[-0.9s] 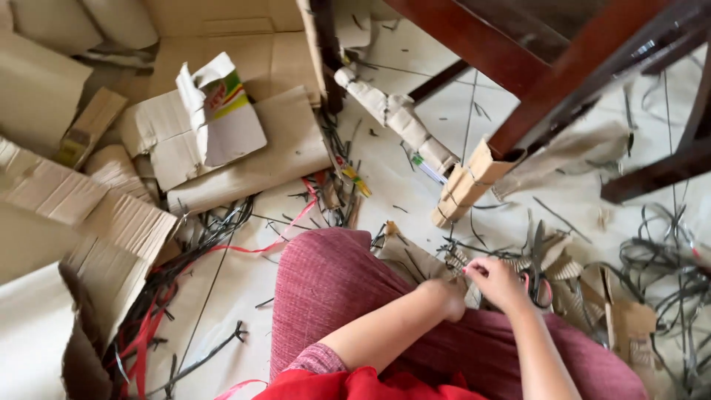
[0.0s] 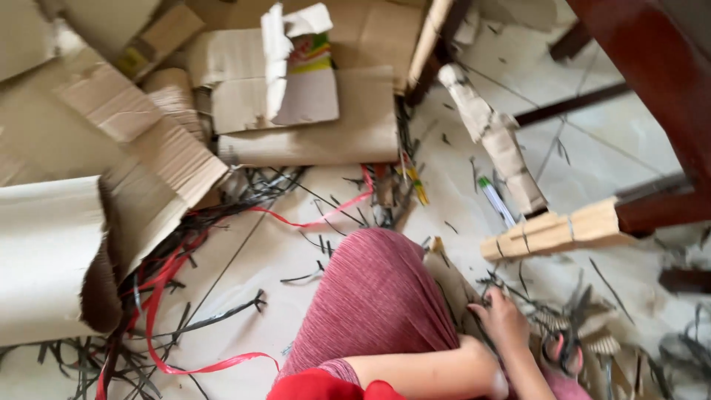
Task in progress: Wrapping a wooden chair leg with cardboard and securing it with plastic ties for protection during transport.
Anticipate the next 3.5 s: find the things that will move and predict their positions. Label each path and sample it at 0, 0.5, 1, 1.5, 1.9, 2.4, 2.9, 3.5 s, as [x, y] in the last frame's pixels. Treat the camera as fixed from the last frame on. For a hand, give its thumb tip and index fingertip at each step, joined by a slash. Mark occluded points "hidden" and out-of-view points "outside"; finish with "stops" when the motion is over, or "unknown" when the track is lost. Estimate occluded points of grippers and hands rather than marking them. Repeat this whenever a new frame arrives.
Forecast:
folded cardboard strip with yellow print: [159, 41] [159, 41] [159, 41] [159, 41] [159, 41] [172, 41] [248, 34] [657, 363]
left hand: [494, 336]/[494, 315] [468, 308]/[459, 294] [305, 200]/[295, 171] [234, 127]/[213, 104] [203, 83]/[199, 57] [203, 78]/[187, 75] [247, 101]/[255, 103] [574, 324]/[573, 328]
right hand: [469, 308]/[490, 301] [480, 306]/[476, 297] [386, 321]/[390, 292] [303, 279]/[318, 268] [266, 231]/[274, 234] [271, 216]/[275, 211] [308, 175]/[342, 157] [504, 307]/[551, 308]

